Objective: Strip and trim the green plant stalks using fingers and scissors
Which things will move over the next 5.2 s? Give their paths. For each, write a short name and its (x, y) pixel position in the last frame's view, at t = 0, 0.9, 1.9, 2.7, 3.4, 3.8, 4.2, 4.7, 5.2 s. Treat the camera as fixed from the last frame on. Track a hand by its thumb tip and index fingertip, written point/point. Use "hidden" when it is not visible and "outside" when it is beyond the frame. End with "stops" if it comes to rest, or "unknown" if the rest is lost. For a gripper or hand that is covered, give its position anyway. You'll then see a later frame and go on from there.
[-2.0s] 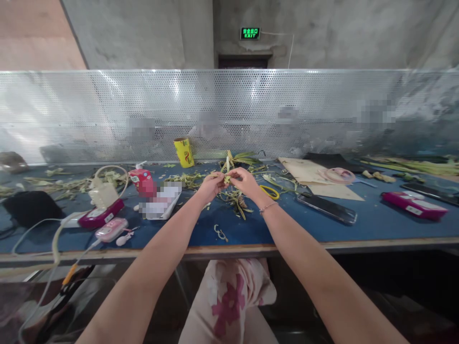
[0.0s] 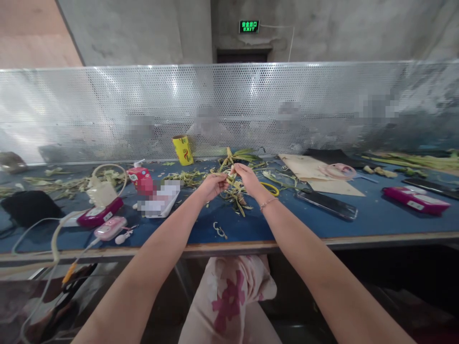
left hand: (229, 177)/(228, 178) (230, 179)/(229, 175) (229, 174)/(227, 171) (231, 175)/(228, 174) (232, 177)/(228, 173) (233, 177)/(228, 173) (229, 177)/(224, 170) (233, 183)/(230, 174) (233, 177)/(229, 174)
right hand: (235, 166)/(231, 173) (231, 172)/(232, 171) (231, 168)/(225, 159) (230, 169)/(223, 166) (235, 166)/(222, 160) (234, 167)/(221, 161) (236, 163)/(232, 170) stops

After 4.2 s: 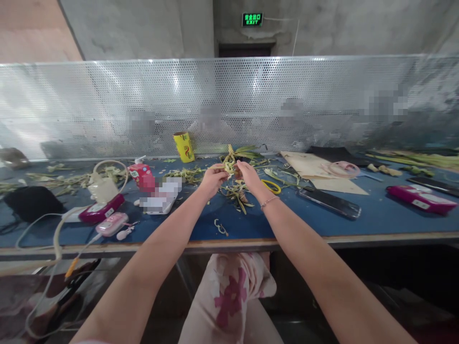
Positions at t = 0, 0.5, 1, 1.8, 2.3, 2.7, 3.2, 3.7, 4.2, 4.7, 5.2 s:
left hand: (230, 174)/(225, 167) (234, 180)/(231, 171) (234, 174)/(231, 171) (231, 167)/(229, 170) (224, 164)/(225, 170) (225, 161)/(224, 169) (229, 166)/(226, 172) (231, 165)/(226, 174) (227, 162)/(224, 170) (225, 166)/(226, 170) (227, 168)/(228, 171)
right hand: (237, 160)/(233, 167) (235, 165)/(236, 172) (235, 164)/(235, 168) (234, 165)/(233, 169) (233, 162)/(232, 169) (231, 166)/(228, 168) (232, 170)/(228, 168) (231, 169)/(236, 171) (230, 165)/(235, 172) stops

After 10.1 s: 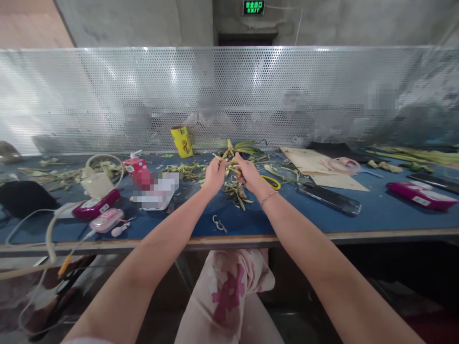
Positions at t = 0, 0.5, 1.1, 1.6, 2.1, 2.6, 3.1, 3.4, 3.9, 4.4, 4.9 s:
right hand: (235, 152)/(233, 165) (231, 159)/(233, 167) (235, 156)/(235, 165) (229, 157)/(232, 164) (234, 153)/(233, 160) (228, 159)/(229, 165) stops

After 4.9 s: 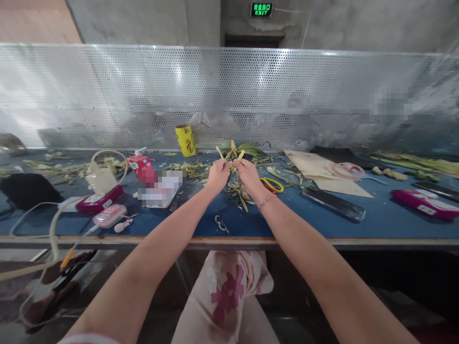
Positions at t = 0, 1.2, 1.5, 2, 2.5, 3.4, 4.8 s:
left hand: (230, 163)/(230, 169) (237, 172)/(232, 176) (236, 168)/(231, 173) (223, 157)/(220, 162) (217, 157)/(215, 161) (230, 166)/(228, 166) (230, 167)/(228, 170)
right hand: (234, 159)/(240, 168) (234, 166)/(237, 170) (234, 166)/(235, 168) (253, 161)/(250, 154) (231, 174)/(222, 167) (225, 172)/(223, 173) (236, 160)/(235, 170)

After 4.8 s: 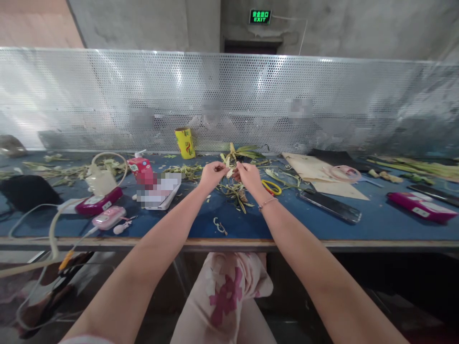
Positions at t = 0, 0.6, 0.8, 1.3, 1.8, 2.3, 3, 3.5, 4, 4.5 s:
right hand: (235, 163)/(234, 173) (235, 163)/(230, 163) (234, 164)/(230, 165) (233, 166)/(228, 156) (233, 164)/(227, 160) (231, 167)/(230, 170) (232, 167)/(231, 167) (232, 166)/(230, 165) (235, 163)/(235, 167) (238, 161)/(235, 163)

